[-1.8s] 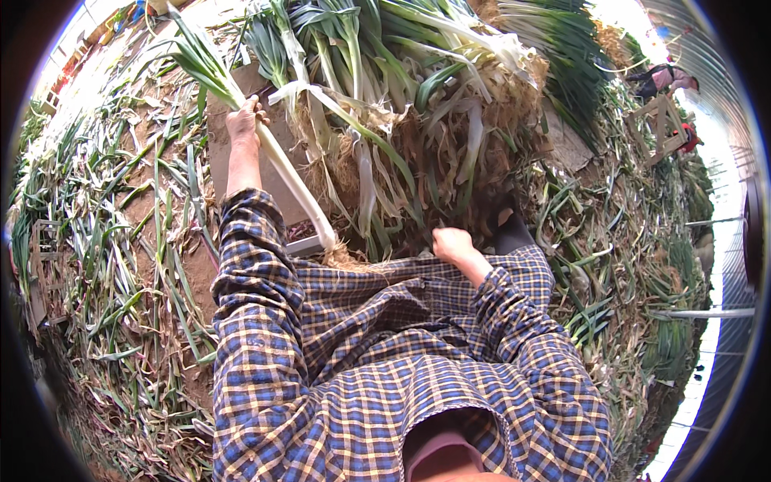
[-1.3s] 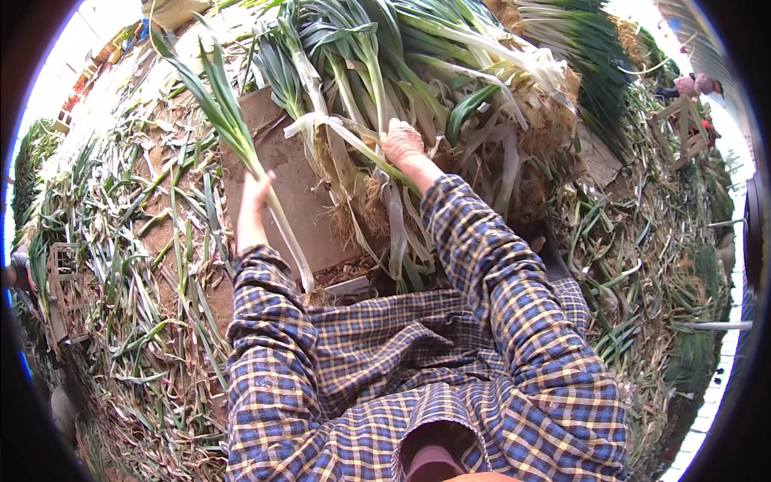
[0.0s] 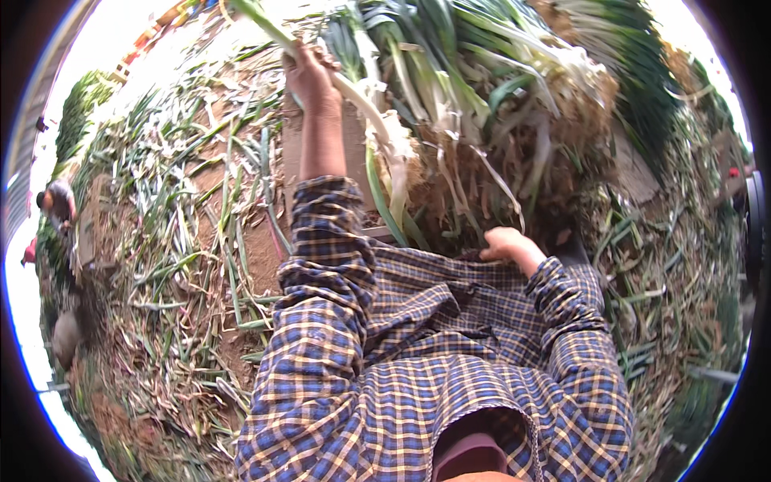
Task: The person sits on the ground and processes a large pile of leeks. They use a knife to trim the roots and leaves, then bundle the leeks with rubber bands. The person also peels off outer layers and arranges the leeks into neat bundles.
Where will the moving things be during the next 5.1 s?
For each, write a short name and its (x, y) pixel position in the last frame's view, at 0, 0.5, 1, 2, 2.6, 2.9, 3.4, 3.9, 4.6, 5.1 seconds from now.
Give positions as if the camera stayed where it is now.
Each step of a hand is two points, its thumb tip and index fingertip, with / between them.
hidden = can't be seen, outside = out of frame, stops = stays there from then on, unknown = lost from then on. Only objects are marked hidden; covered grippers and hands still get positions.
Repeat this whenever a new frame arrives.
curved leek: (337, 82) (343, 82) (360, 133) (344, 125) (324, 126) (297, 130) (337, 120) (310, 137) (323, 140) (317, 149)
thick leek with broad leaves: (371, 66) (371, 66) (371, 66) (371, 66) (371, 66) (371, 66) (371, 66) (371, 66) (382, 118) (399, 163)
white leek peel: hidden hidden hidden (455, 216) (439, 249) (503, 258) (505, 232) hidden hidden hidden
left hand: (304, 43)/(308, 44) (289, 42)/(307, 36) (326, 94)/(337, 99) (303, 87)/(311, 93) (268, 87)/(282, 87) (249, 100)/(259, 103) (283, 77)/(289, 85) (290, 86)/(290, 92) (340, 118)/(335, 114) (395, 109)/(397, 112)
right hand: (484, 250)/(491, 242) (374, 141)/(373, 143) (392, 203)/(409, 192) (445, 219)/(448, 210) (437, 243)/(435, 241) (503, 251)/(500, 249) (382, 208)/(387, 216) (451, 250)/(460, 253) (400, 167)/(401, 159) (419, 266)/(421, 252)

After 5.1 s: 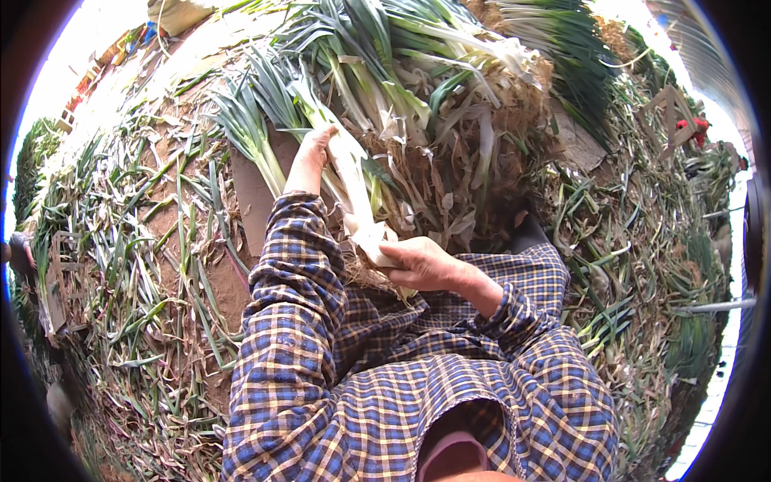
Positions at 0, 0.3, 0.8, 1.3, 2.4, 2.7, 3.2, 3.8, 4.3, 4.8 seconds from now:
thick leek with broad leaves: (349, 175) (401, 169) (467, 229) (404, 170) (359, 161) (385, 166) (425, 176) (334, 143) (329, 148) (284, 162)
bunch of outer leek leaves: hidden hidden hidden (455, 180) (489, 254) (568, 285) hidden hidden hidden hidden
left hand: (338, 123)/(339, 126) (392, 110)/(383, 103) (445, 132)/(448, 137) (367, 86)/(372, 88) (298, 92)/(306, 99) (315, 75)/(309, 81) (293, 83)/(304, 93) (254, 91)/(261, 99) (265, 73)/(260, 78) (237, 98)/(234, 99)
right hand: (388, 271)/(387, 257) (439, 155)/(427, 160) (467, 126)/(468, 119) (504, 185)/(519, 186) (538, 269)/(544, 271) (617, 268)/(638, 250) (402, 247)/(410, 243) (617, 309)/(618, 313) (559, 236)/(567, 228) (378, 263)/(388, 266)

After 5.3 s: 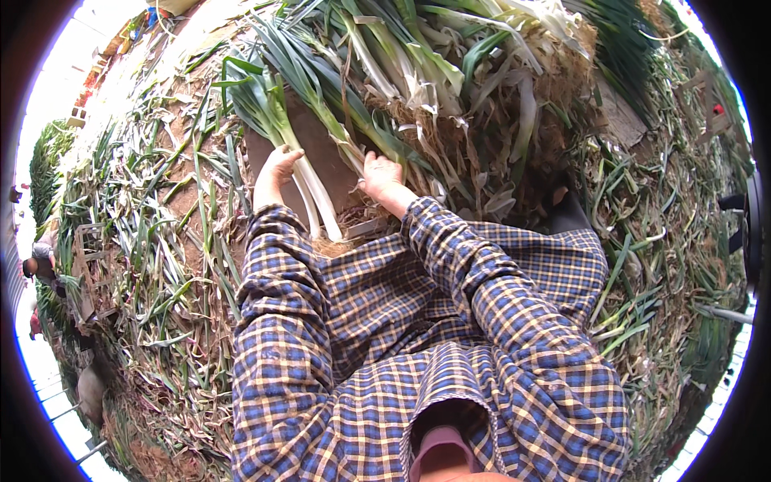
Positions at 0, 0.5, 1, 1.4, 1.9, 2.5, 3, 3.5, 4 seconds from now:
thick leek with broad leaves: (301, 166) (283, 163) stops
large leek with bushy roots: (337, 133) (349, 137) (384, 150) (436, 180) (395, 148) (448, 188) (358, 126) (366, 130) (379, 159)
outer leek leaves with pale sheath: hidden hidden hidden hidden hidden hidden (562, 231) (437, 197) (479, 295)
left hand: (304, 150)/(286, 147) (333, 91)/(333, 103) (348, 55)/(345, 56) (403, 63)/(395, 59) (348, 61)/(365, 60) (406, 79)/(423, 86) (253, 81)/(272, 73) (283, 66)/(299, 61) (296, 67)/(307, 74)
right hand: (361, 182)/(372, 160) (390, 198)/(394, 184) (429, 200)/(424, 204) (424, 147)/(412, 147) (442, 172)/(451, 167) (438, 93)/(442, 88) (600, 228)/(599, 231) (435, 195)/(419, 171) (472, 243)/(455, 236)

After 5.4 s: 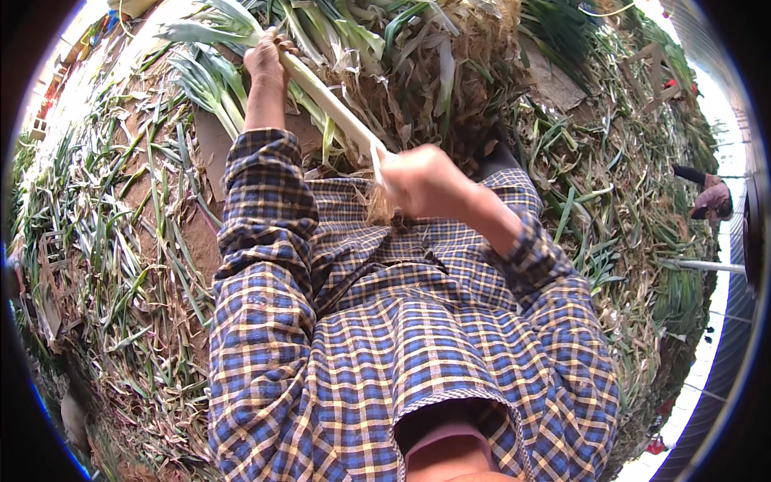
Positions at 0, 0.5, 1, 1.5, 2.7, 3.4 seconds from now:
large leek with bushy roots: (323, 96) (251, 101) (239, 126) (233, 123) hidden hidden
leek with dark leaves: (318, 116) (318, 116) (310, 77) (303, 82) (288, 55) (266, 70)
left hand: (270, 29)/(268, 33) (212, 45)/(213, 48) (226, 80)/(218, 84) (282, 85)/(279, 88) (219, 14)/(236, 15) (190, 65)/(205, 63)
right hand: (388, 194)/(396, 190) (557, 161)/(559, 161) (329, 131)/(332, 124) (322, 131)/(329, 126) (355, 131)/(357, 141) (620, 208)/(622, 212)

